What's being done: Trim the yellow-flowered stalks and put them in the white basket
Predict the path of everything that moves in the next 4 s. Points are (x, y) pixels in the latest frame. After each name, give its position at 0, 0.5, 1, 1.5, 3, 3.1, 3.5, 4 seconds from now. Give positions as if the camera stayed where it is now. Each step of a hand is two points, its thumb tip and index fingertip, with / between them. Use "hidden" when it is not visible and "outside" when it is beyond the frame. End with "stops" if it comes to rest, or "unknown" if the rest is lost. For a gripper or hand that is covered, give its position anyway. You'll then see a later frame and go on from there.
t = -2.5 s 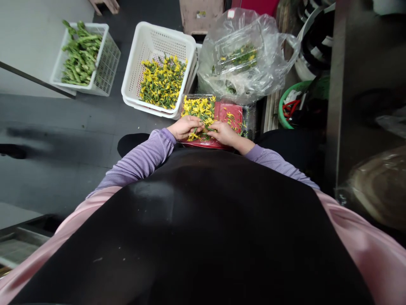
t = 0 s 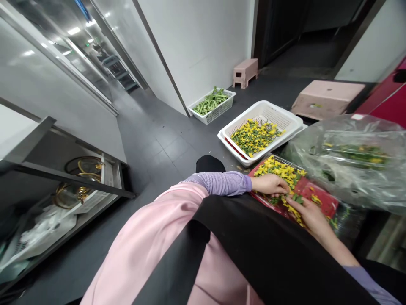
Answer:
bunch of yellow-flowered stalks: (296, 208) (298, 212) (313, 205) (304, 204) (291, 194) (291, 193) (285, 189) (291, 190)
left hand: (289, 194)/(287, 198) (279, 192)/(281, 195) (264, 181)/(268, 184) (268, 184)/(271, 183) (287, 183)/(285, 182) stops
right hand: (282, 203)/(285, 198) (283, 204)/(288, 200) (306, 192)/(309, 193) (297, 188)/(297, 193) (288, 181)/(287, 182) (287, 181)/(287, 182) (282, 181)/(283, 179) (286, 175)/(291, 180)

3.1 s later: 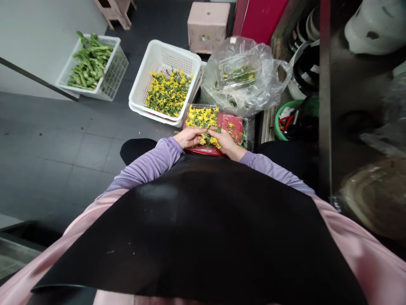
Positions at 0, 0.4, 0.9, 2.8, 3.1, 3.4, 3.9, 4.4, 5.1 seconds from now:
right hand: (206, 130)/(208, 130) (204, 132)/(205, 129) (204, 125)/(210, 127) (210, 137)/(213, 136) (202, 142)/(205, 140) (207, 139)/(210, 139) (208, 141)/(209, 141) (207, 138)/(208, 134) (206, 136)/(207, 133)

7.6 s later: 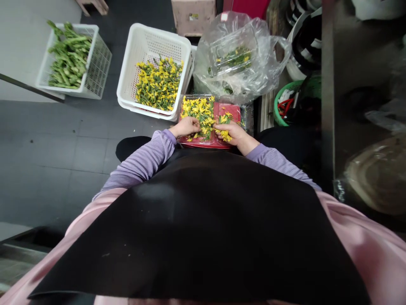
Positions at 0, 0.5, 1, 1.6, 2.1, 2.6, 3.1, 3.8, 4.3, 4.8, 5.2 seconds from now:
bunch of yellow-flowered stalks: (223, 130) (210, 130) (210, 131) (218, 130) (225, 127) (223, 128) (215, 126) (220, 123) (224, 130) (213, 131) (219, 130)
left hand: (200, 131)/(199, 131) (209, 123)/(201, 128) (202, 127)/(204, 130) (209, 131)/(207, 136) (198, 125)/(200, 128) (197, 129)/(196, 131) (211, 122)/(204, 129) (206, 128)/(205, 134) (203, 132)/(201, 131) (208, 126)/(206, 130) (203, 125)/(198, 133)
right hand: (212, 127)/(215, 125) (199, 132)/(201, 127) (202, 135)/(205, 130) (206, 122)/(209, 120) (216, 114)/(216, 118) (215, 123)/(218, 121) (205, 119)/(209, 117) (211, 116)/(215, 116) (213, 124)/(215, 122) (203, 132)/(206, 127) (208, 127)/(210, 123)

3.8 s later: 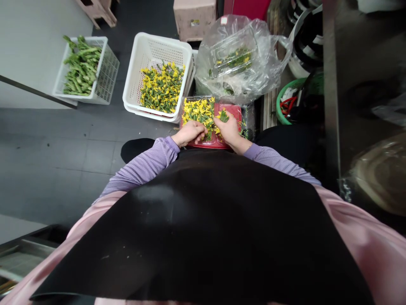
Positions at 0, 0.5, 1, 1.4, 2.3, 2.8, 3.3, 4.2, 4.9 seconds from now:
bunch of yellow-flowered stalks: (221, 123) (225, 130) (214, 131) (220, 130) (216, 131) (216, 131) (225, 130) (214, 134) (213, 133)
left hand: (207, 128)/(206, 134) (204, 132)/(203, 132) (208, 127)/(207, 130) (204, 126)/(200, 133) (206, 129)/(203, 133) (202, 130)/(201, 134) (198, 134)/(199, 135) (207, 126)/(202, 128) (205, 129)/(204, 128)
right hand: (212, 117)/(216, 116) (213, 125)/(216, 123) (204, 133)/(207, 127) (209, 127)/(211, 123) (205, 131)/(208, 126) (205, 130)/(208, 126) (214, 125)/(216, 124) (202, 129)/(204, 125) (203, 132)/(205, 129)

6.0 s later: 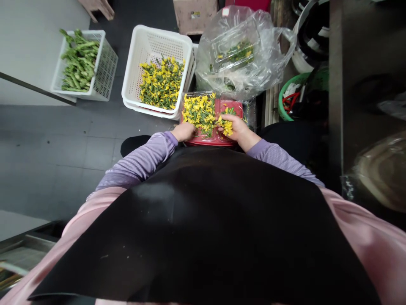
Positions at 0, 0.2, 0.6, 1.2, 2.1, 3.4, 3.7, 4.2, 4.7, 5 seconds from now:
bunch of yellow-flowered stalks: (226, 125) (224, 125) (213, 129) (212, 128) (214, 128) (224, 126) (214, 131) (216, 131) (218, 129) (222, 127)
right hand: (216, 116)/(217, 118) (216, 117)/(215, 118) (204, 128)/(207, 122) (204, 130)/(207, 124) (204, 126)/(207, 120) (213, 121)/(215, 118) (203, 126)/(206, 123) (205, 125)/(209, 121) (207, 123)/(210, 120) (212, 118)/(214, 120)

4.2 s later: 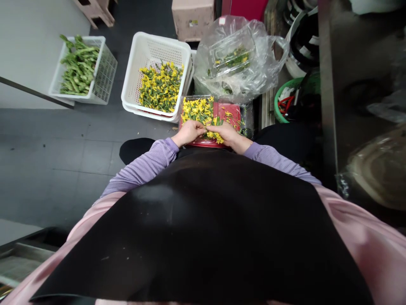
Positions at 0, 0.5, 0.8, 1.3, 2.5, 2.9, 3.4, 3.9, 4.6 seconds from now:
left hand: (206, 130)/(202, 133) (209, 129)/(205, 134) (199, 129)/(195, 134) (199, 133)/(199, 134) (193, 136)/(194, 135) (202, 127)/(198, 129) (202, 124)/(201, 126) (194, 130)/(191, 134) (209, 131)/(204, 133)
right hand: (204, 127)/(208, 123) (206, 125)/(209, 122) (211, 120)/(213, 122) (209, 127)/(213, 125) (210, 125)/(214, 124) (207, 128)/(210, 125) (204, 125)/(207, 121) (209, 120)/(209, 121) unknown

